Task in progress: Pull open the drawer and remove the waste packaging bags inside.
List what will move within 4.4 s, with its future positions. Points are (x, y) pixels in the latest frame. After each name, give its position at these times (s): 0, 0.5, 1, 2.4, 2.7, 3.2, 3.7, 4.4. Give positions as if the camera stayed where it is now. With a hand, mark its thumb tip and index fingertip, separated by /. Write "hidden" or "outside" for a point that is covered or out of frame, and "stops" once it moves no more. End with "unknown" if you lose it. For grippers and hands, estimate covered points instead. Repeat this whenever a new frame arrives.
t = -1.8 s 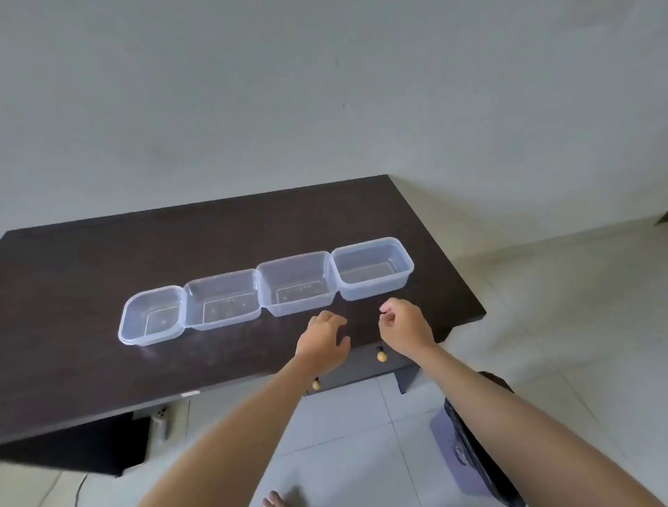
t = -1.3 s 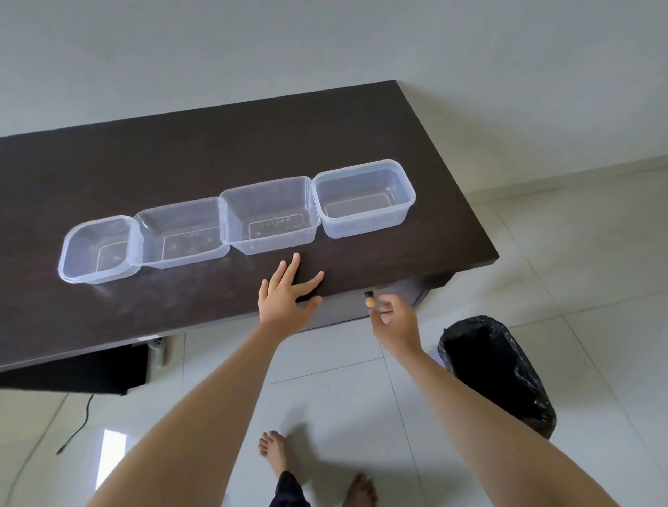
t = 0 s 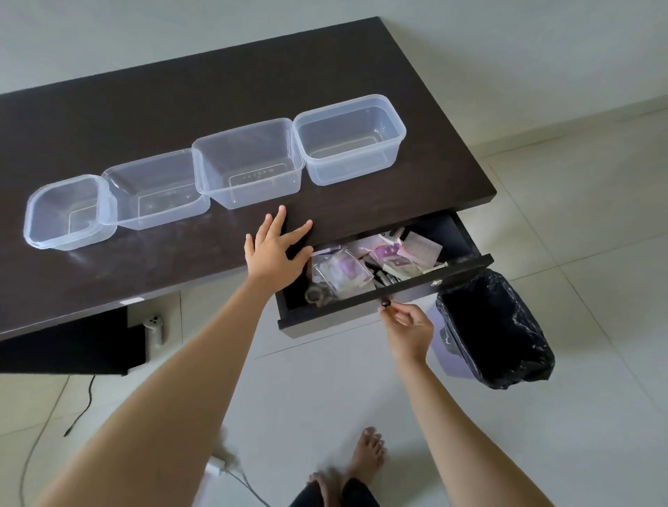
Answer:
black desk drawer: (378, 267) (378, 276) (384, 295) (390, 307) stops
bunch of clear and purple packaging bags: (367, 259) (367, 259) (367, 259) (367, 259) (385, 289) (386, 289) (393, 290) (404, 280)
left hand: (308, 247)/(310, 222) (324, 314)/(287, 290) (339, 367)/(297, 337) (395, 351)/(335, 291) (390, 341)/(348, 287) (374, 319)/(363, 308) (370, 325)/(366, 320) (398, 311)/(376, 276)
right hand: (382, 311)/(388, 307) (387, 322)/(393, 314) (404, 363)/(410, 356) (400, 339)/(418, 274) (399, 339)/(400, 288) (414, 309)/(402, 301) (410, 316)/(407, 297) (428, 294)/(427, 285)

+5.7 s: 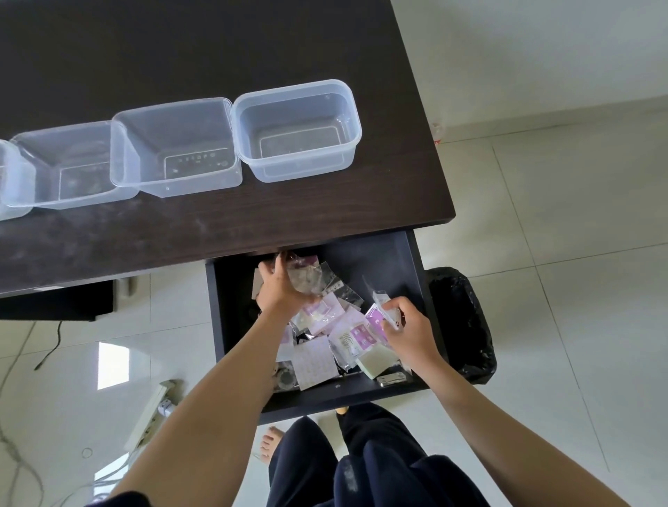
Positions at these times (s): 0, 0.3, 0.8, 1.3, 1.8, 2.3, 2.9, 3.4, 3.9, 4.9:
bunch of clear and purple packaging bags: (339, 305) (340, 304) (333, 292) (367, 319) (496, 327) (510, 334) (446, 332) (451, 330) (435, 343) (435, 343)
clear packaging bag with pink header: hidden hidden (272, 341) (272, 341) (272, 341) (272, 341) (272, 341) (272, 341) (272, 341) (284, 334)
left hand: (320, 301)/(284, 254) (311, 295)/(297, 264) (284, 286)/(285, 293) (335, 333)/(326, 351) (514, 339)/(493, 341) (522, 347)/(500, 342) (453, 342)/(436, 332) (479, 347)/(449, 323) (479, 358)/(478, 347) (272, 357)/(268, 327)
right hand: (383, 322)/(385, 311) (384, 324)/(383, 312) (384, 309)/(387, 300) (436, 340)/(438, 331) (578, 348)/(586, 338) (587, 343)/(588, 330) (475, 331)/(477, 319) (497, 340)/(487, 313) (508, 330)/(497, 316) (295, 340)/(295, 322)

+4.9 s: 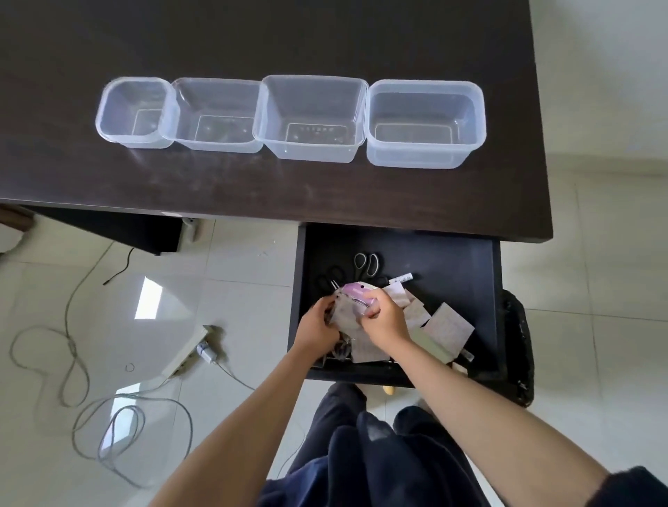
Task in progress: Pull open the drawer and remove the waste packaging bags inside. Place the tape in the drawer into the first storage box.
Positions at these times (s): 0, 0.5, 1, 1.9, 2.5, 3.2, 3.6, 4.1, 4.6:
clear packaging bag with pink header: (350, 308) (422, 298) (540, 326) (556, 366) hidden hidden hidden hidden hidden
pale lilac sticky note pad: (367, 348) (367, 348) (367, 348) (367, 348) (367, 348) (364, 338) (370, 341) (392, 321) (401, 326)
left hand: (336, 326)/(335, 298) (343, 326)/(332, 296) (471, 340)/(456, 314) (511, 365)/(502, 331) (482, 361)/(465, 331) (333, 332)/(331, 301) (336, 340)/(343, 308) (344, 318)/(344, 303) (341, 320)/(345, 292)
right hand: (359, 316)/(362, 300) (443, 303)/(432, 286) (564, 324)/(555, 310) (563, 378)/(555, 356) (531, 345)/(525, 333) (364, 341)/(366, 316) (376, 341)/(369, 322) (394, 307)/(396, 293) (353, 335)/(358, 327)

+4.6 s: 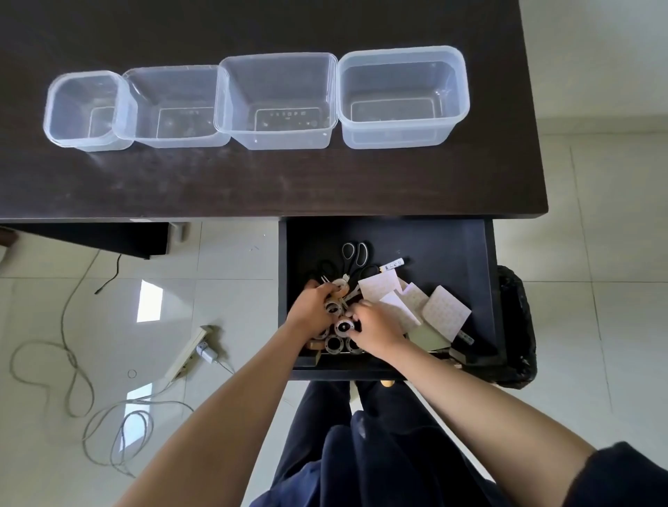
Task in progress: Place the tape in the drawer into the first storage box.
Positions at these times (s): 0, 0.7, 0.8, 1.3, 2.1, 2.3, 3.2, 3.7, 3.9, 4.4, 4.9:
first pair of orange tape rolls: (335, 299) (335, 309) (334, 310) (328, 301) (261, 244) (175, 211) (96, 102) (105, 120) (96, 115) stops
second pair of orange tape rolls: (345, 326) (346, 327) (346, 326) (343, 324) (295, 253) (215, 220) (108, 110) (122, 122) (117, 123) stops
left hand: (333, 314)/(335, 284) (327, 316)/(336, 307) (325, 315)/(334, 307) (322, 302)/(328, 293) (252, 249)/(253, 241) (159, 216)/(163, 209) (49, 96)/(65, 98) (65, 117)/(77, 91) (57, 120)/(64, 93) (125, 240)/(131, 206) (308, 328)/(317, 300)
right hand: (347, 329)/(351, 321) (345, 320)/(348, 309) (349, 319)/(350, 309) (349, 318)/(350, 320) (301, 251)/(293, 249) (211, 215)/(205, 215) (78, 91)/(82, 93) (85, 97)/(88, 96) (75, 102)/(79, 96) (143, 233)/(151, 209) (347, 345)/(353, 327)

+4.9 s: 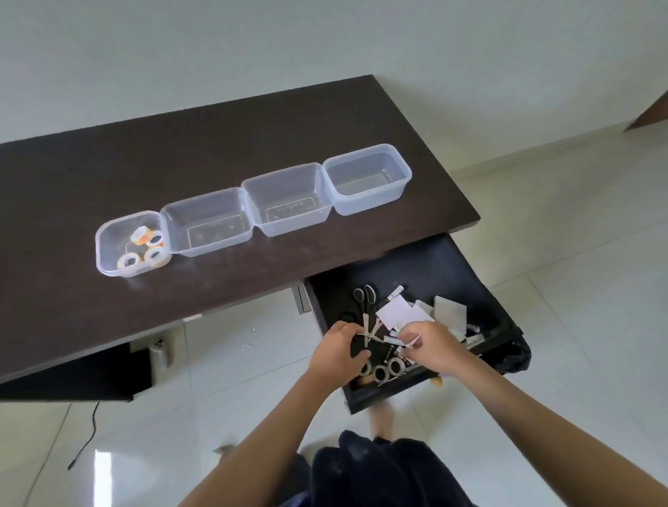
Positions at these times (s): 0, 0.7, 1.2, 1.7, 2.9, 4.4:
third bunch of orange tape rolls: (364, 373) (364, 374) (362, 377) (363, 379) (367, 378) (376, 363)
fourth bunch of orange tape rolls: (388, 370) (388, 370) (388, 370) (386, 372) (390, 376) (396, 355)
left hand: (369, 348)/(364, 326) (370, 372)/(369, 358) (362, 375)/(366, 372) (365, 372)/(371, 372) (367, 374)/(366, 377) (379, 358)/(377, 348)
right hand: (400, 354)/(398, 339) (390, 369)/(378, 359) (400, 366)/(386, 359) (390, 368)/(378, 363) (381, 377)/(377, 366) (400, 362)/(397, 356)

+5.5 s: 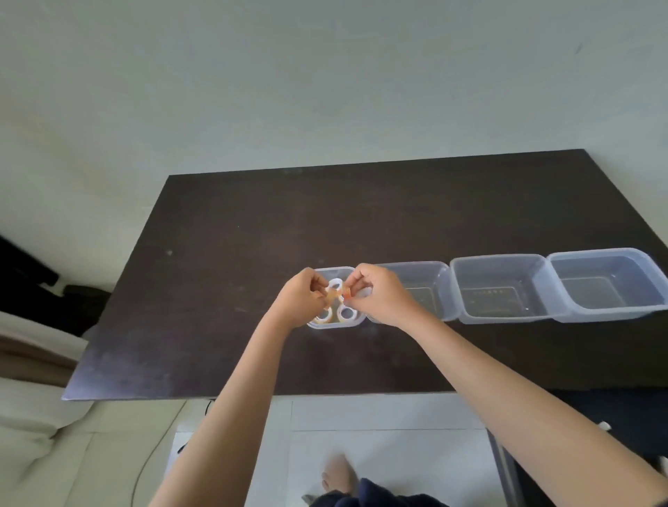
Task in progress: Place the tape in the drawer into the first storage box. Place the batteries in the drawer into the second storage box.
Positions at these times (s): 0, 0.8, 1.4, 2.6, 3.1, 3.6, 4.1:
fourth bunch of orange tape rolls: (347, 293) (352, 296) (360, 297) stops
pale lilac sticky note pad: (637, 490) (637, 490) (637, 490) (622, 463) (621, 465) (610, 457) (609, 457)
small pink sticky note pad: (598, 460) (598, 460) (598, 460) (594, 453) (586, 442) (572, 427) (572, 427)
green sticky note pad: hidden hidden hidden hidden outside (663, 472) (653, 463)
pink patterned sticky note pad: outside outside outside outside (666, 455) (652, 452) (647, 451)
left hand: (327, 294)/(324, 287) (330, 299)/(333, 284) (503, 379)/(498, 362) (635, 500)/(629, 477) (632, 506)/(622, 488) outside/(633, 482) (642, 505)/(632, 484)
right hand: (343, 301)/(348, 291) (354, 293)/(351, 283) (543, 402)/(537, 388) outside outside outside/(646, 426) outside/(644, 433)

